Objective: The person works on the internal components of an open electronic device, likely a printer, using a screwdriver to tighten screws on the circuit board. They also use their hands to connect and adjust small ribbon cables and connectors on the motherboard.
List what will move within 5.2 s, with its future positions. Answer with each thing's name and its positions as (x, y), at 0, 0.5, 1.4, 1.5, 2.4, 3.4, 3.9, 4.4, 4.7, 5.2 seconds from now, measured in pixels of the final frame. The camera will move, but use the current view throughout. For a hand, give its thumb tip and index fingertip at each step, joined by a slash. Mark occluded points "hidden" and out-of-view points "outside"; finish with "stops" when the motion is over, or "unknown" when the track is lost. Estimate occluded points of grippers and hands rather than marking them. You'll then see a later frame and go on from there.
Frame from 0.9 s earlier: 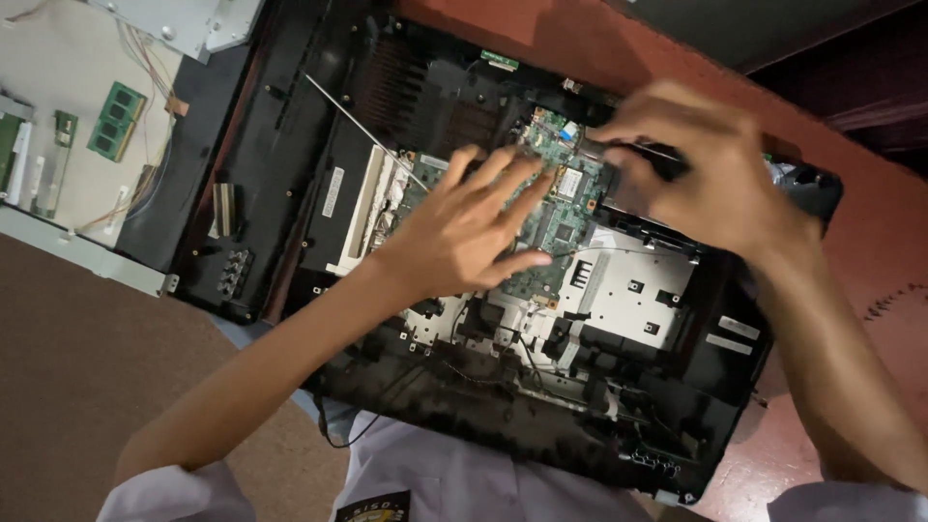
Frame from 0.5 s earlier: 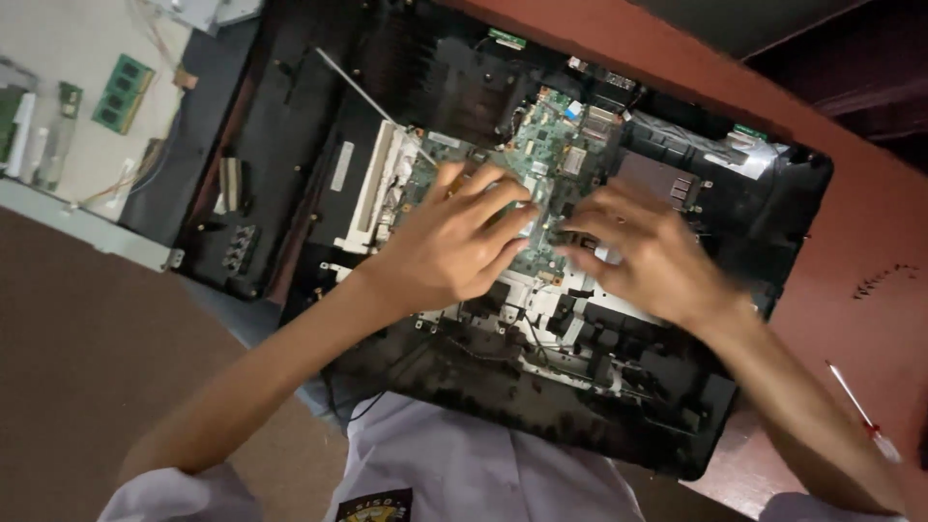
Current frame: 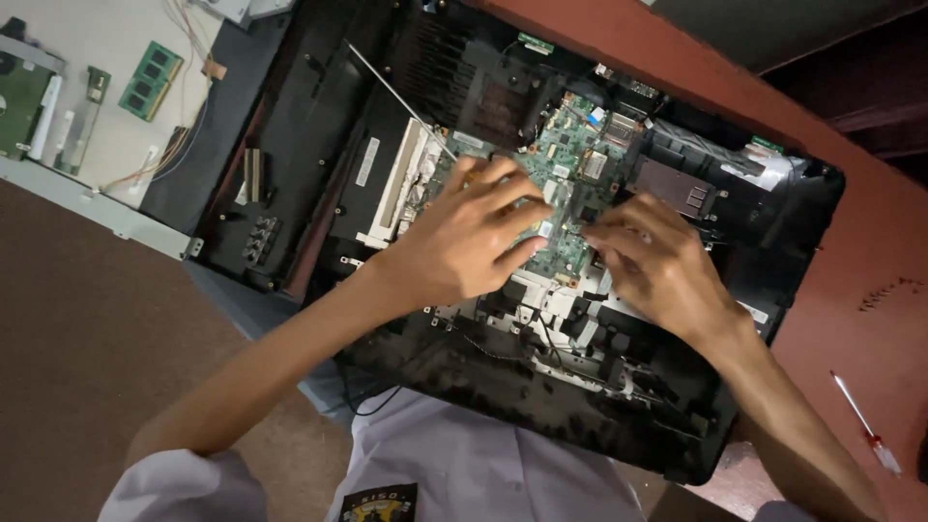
thin black wire: (580, 232) (587, 217) (594, 222) (594, 223) (597, 219) (594, 204) (590, 202) (585, 194) stops
left hand: (544, 247)/(546, 216) (545, 206)/(573, 201) (577, 190)/(614, 112) (584, 163)/(617, 40) (584, 191)/(629, 85) (580, 188)/(625, 77) (580, 181)/(632, 76) (587, 180)/(646, 86) (577, 168)/(649, 72) (589, 181)/(662, 71)
right hand: (604, 243)/(586, 240) (598, 230)/(595, 219) (603, 217)/(607, 217) (606, 217)/(610, 219) (611, 217)/(610, 218) (608, 209)/(608, 210) (605, 211)/(603, 207) (595, 209)/(595, 201) (597, 208)/(597, 200) (603, 206)/(598, 200)

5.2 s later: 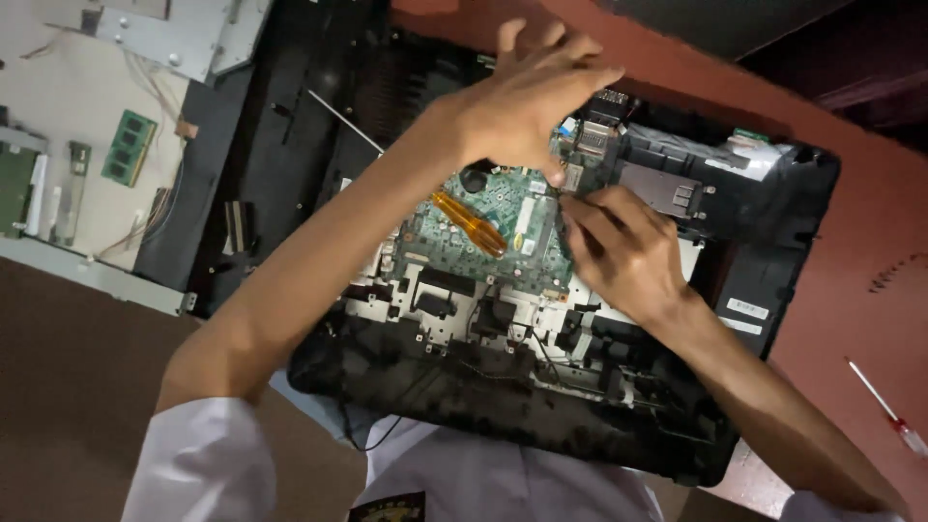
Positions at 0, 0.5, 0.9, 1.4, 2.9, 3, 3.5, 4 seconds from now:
thin black wire: (558, 197) (551, 173) hidden hidden (553, 209) stops
left hand: (560, 185)/(619, 68) (490, 178)/(508, 129) (516, 201)/(526, 163) (550, 255)/(558, 178) (556, 165)/(538, 57) (556, 168)/(537, 59) (556, 166)/(541, 63) (558, 166)/(537, 66)
right hand: (573, 211)/(567, 206) (570, 221)/(552, 175) (595, 189)/(564, 185) (582, 157)/(571, 159) (610, 146)/(577, 136) (606, 143)/(576, 138) stops

